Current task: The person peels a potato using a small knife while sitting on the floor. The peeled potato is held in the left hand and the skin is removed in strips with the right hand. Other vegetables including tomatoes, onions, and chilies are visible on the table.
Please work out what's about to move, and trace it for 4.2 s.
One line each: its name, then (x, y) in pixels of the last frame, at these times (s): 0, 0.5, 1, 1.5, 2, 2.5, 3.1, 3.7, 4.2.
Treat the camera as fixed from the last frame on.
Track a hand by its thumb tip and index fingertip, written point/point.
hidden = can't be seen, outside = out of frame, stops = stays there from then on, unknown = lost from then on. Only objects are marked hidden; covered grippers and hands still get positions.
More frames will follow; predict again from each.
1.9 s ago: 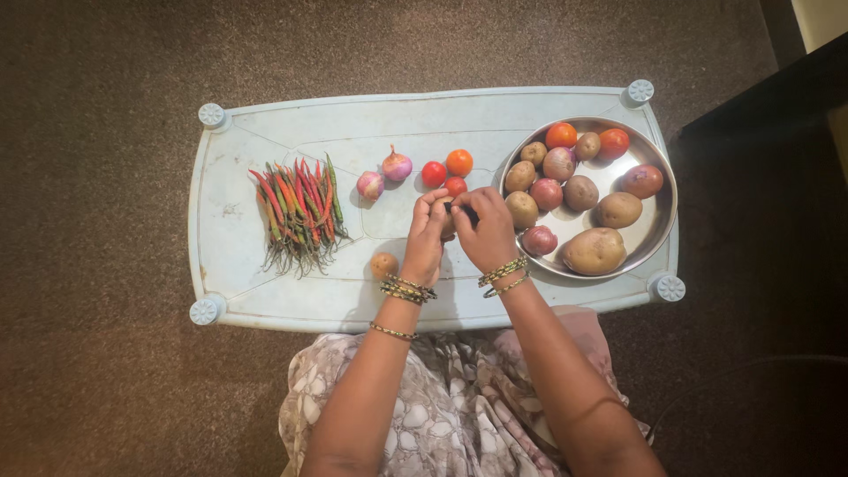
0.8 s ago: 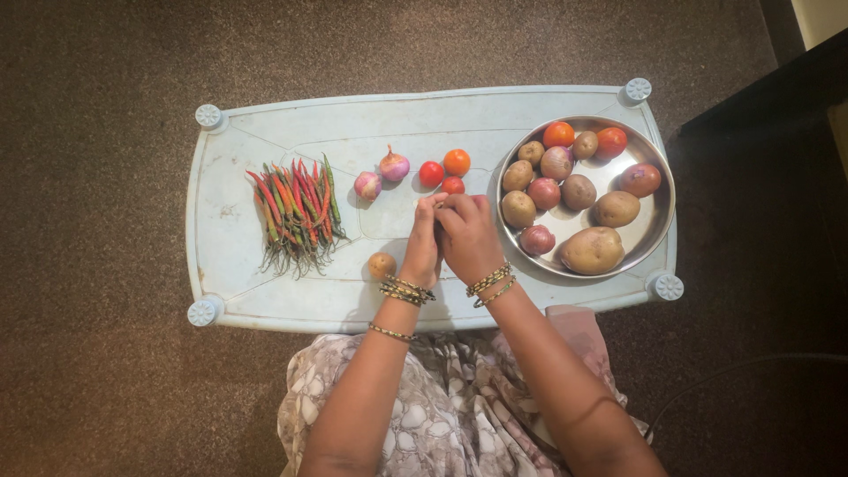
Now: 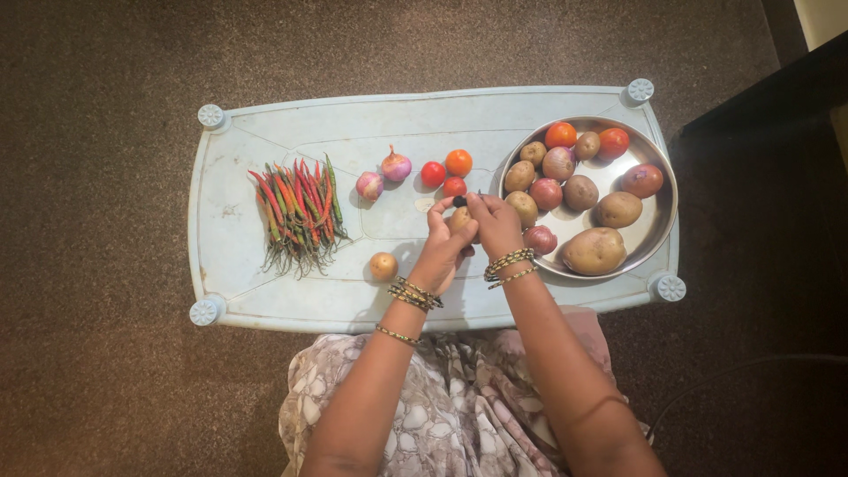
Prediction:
light brown potato: (461, 221) (436, 203) (426, 202) (449, 220) (449, 222) (430, 200) (457, 219) (427, 201) (429, 203)
small black scraping tool: (458, 201) (436, 207) (424, 217) (453, 204) (449, 198) (430, 213) (463, 195) (437, 212) (444, 205)
left hand: (469, 226)/(455, 202) (414, 201)/(432, 186) (396, 194)/(423, 184) (458, 218)/(451, 198) (436, 206)/(448, 199) (408, 197)/(427, 186) (447, 208)/(452, 194) (414, 198)/(422, 185) (416, 200)/(423, 184)
right hand: (471, 197)/(466, 208) (438, 223)/(435, 214) (430, 234)/(422, 227) (462, 200)/(458, 197) (458, 206)/(454, 196) (435, 229)/(428, 223) (472, 197)/(470, 190) (440, 222)/(443, 216) (447, 217)/(446, 210)

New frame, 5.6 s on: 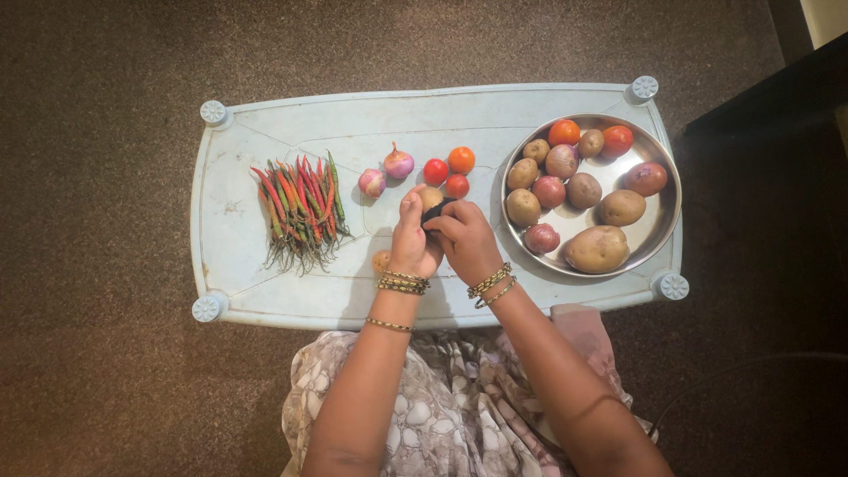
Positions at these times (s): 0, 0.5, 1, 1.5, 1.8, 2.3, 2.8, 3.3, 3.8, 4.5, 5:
light brown potato: (431, 200) (452, 215) (456, 223) (456, 219) (456, 223) (453, 218) (459, 223) (443, 202) (465, 216) (443, 199) (464, 215)
small black scraping tool: (435, 212) (480, 207) (458, 203) (468, 197) (469, 205) (472, 217) (477, 204) (439, 227) (483, 197) (441, 212) (478, 195)
left hand: (409, 196)/(423, 185) (440, 202)/(446, 193) (441, 201)/(453, 198) (449, 198)/(458, 191) (446, 203)/(456, 196) (444, 204)/(455, 202) (451, 212)/(456, 202) (424, 196)/(441, 180) (453, 207)/(458, 192) (421, 196)/(439, 184) (462, 211)/(462, 192)
right hand: (433, 233)/(429, 224) (489, 188)/(484, 179) (470, 201)/(463, 194) (469, 206)/(471, 179) (472, 211)/(468, 196) (477, 219)/(475, 204) (482, 205)/(479, 189) (445, 235)/(437, 223) (490, 193)/(488, 183) (443, 236)/(434, 227) (479, 196)/(482, 196)

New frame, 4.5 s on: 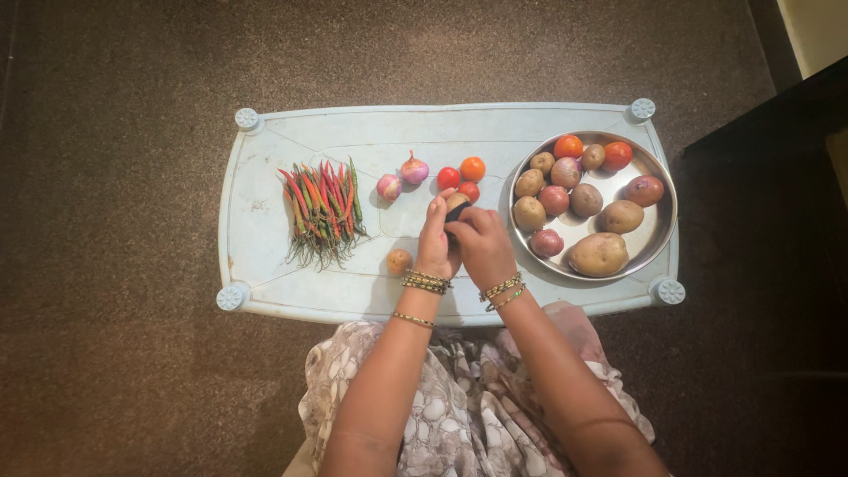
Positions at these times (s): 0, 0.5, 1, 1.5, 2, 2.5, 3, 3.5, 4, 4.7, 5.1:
light brown potato: (456, 204) (476, 219) (449, 204) (473, 220) (456, 204) (457, 203) (485, 225) (469, 223) (449, 207) (474, 223) (461, 221)
small black scraping tool: (456, 213) (489, 201) (448, 216) (481, 200) (464, 204) (462, 207) (487, 203) (478, 210) (452, 220) (485, 206) (468, 210)
left hand: (436, 200)/(452, 190) (474, 215)/(473, 198) (435, 204)/(442, 191) (465, 212)/(471, 196) (447, 204)/(453, 188) (445, 202)/(452, 187) (480, 220)/(479, 202) (461, 213)/(464, 199) (434, 205)/(438, 195) (461, 210)/(469, 201) (452, 207)/(455, 195)
right hand: (457, 237)/(448, 228) (490, 202)/(493, 203) (450, 236)/(444, 227) (487, 204)/(486, 196) (463, 223)/(463, 213) (461, 226)/(458, 217) (494, 203)/(490, 197) (482, 216)/(482, 209) (452, 238)/(450, 228) (489, 206)/(485, 199) (475, 215)/(474, 209)

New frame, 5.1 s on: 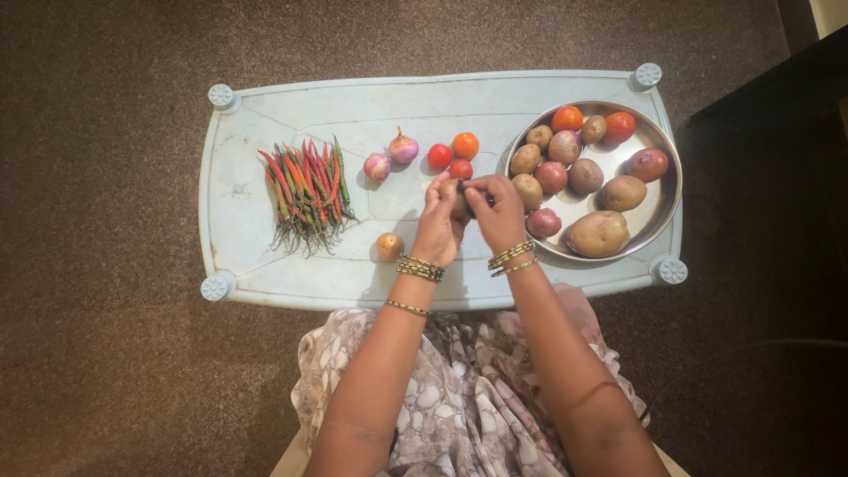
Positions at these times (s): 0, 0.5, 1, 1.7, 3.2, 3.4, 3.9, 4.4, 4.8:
light brown potato: (456, 200) (448, 188) (462, 203) (454, 202) (452, 190) (441, 187) (458, 203) (469, 206) (451, 188)
small black scraping tool: (462, 188) (448, 195) (469, 186) (459, 189) (459, 190) (444, 200) (459, 191) (475, 184) (450, 196)
left hand: (446, 186)/(449, 173) (432, 186)/(437, 174) (451, 189)/(456, 175) (437, 186)/(448, 176) (437, 188)/(444, 175) (424, 187)/(434, 175) (442, 188)/(452, 175) (457, 193)/(471, 185) (429, 185)/(449, 177)
right hand: (470, 193)/(469, 187) (445, 214)/(444, 205) (474, 190)/(472, 182) (463, 197)/(462, 184) (459, 202)/(462, 195) (442, 219)/(443, 209) (465, 196)/(465, 187) (483, 188)/(480, 183) (449, 217)/(446, 208)

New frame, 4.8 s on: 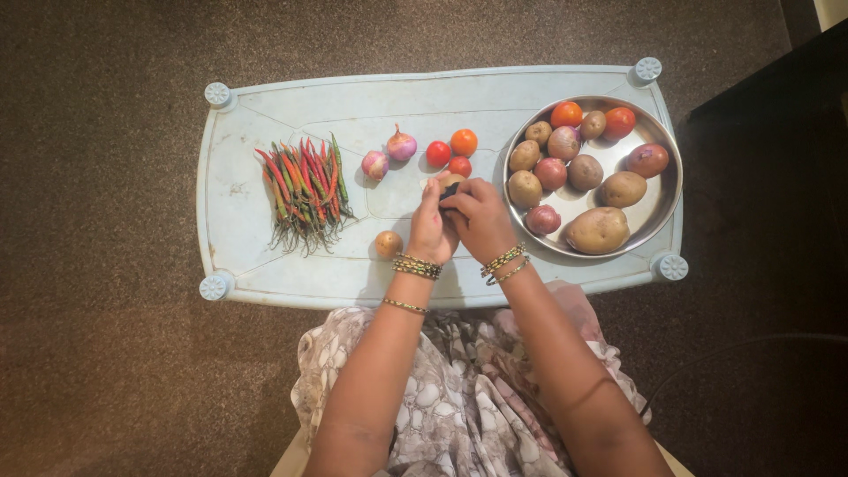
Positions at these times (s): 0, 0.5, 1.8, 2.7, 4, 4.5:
light brown potato: (450, 184) (450, 189) (462, 195) (440, 183) (442, 186) (465, 199)
small black scraping tool: (449, 192) (467, 191) (476, 182) (446, 191) (442, 204) (474, 182)
left hand: (428, 181)/(449, 173) (434, 183)/(441, 169) (453, 189)/(455, 175) (426, 179)/(435, 172) (424, 180)/(435, 169) (462, 194)/(465, 180)
right hand: (449, 214)/(446, 204) (468, 195)/(472, 186) (482, 180)/(479, 176) (447, 208)/(446, 196) (444, 219)/(444, 209) (484, 179)/(475, 180)

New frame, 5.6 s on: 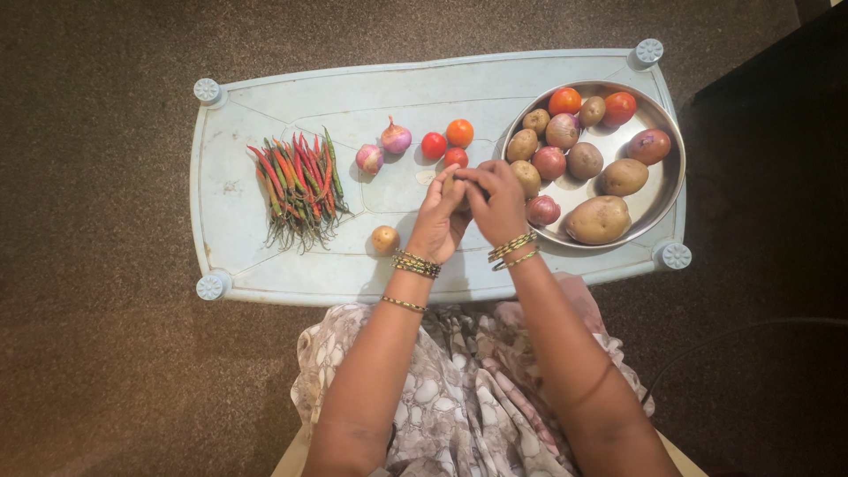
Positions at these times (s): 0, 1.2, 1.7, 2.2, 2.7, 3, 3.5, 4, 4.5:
light brown potato: (453, 189) (448, 179) (459, 194) (442, 181) (437, 184) (443, 183) (453, 193) stops
small black scraping tool: hidden (449, 180) (463, 176) (440, 195) (457, 190) (451, 183) (464, 181) stops
left hand: (455, 184)/(457, 167) (437, 178)/(445, 161) (451, 185)/(453, 167) (427, 180)/(442, 170) (418, 178)/(439, 166) (425, 179)/(434, 161) (445, 186)/(445, 172) (456, 192)/(453, 171) (455, 194)/(449, 172)
right hand: (467, 185)/(461, 173) (456, 190)/(455, 179) (471, 182)/(469, 173) (445, 212)/(442, 207) (458, 201)/(458, 192) (456, 196)/(457, 183) (472, 187)/(469, 179) stops

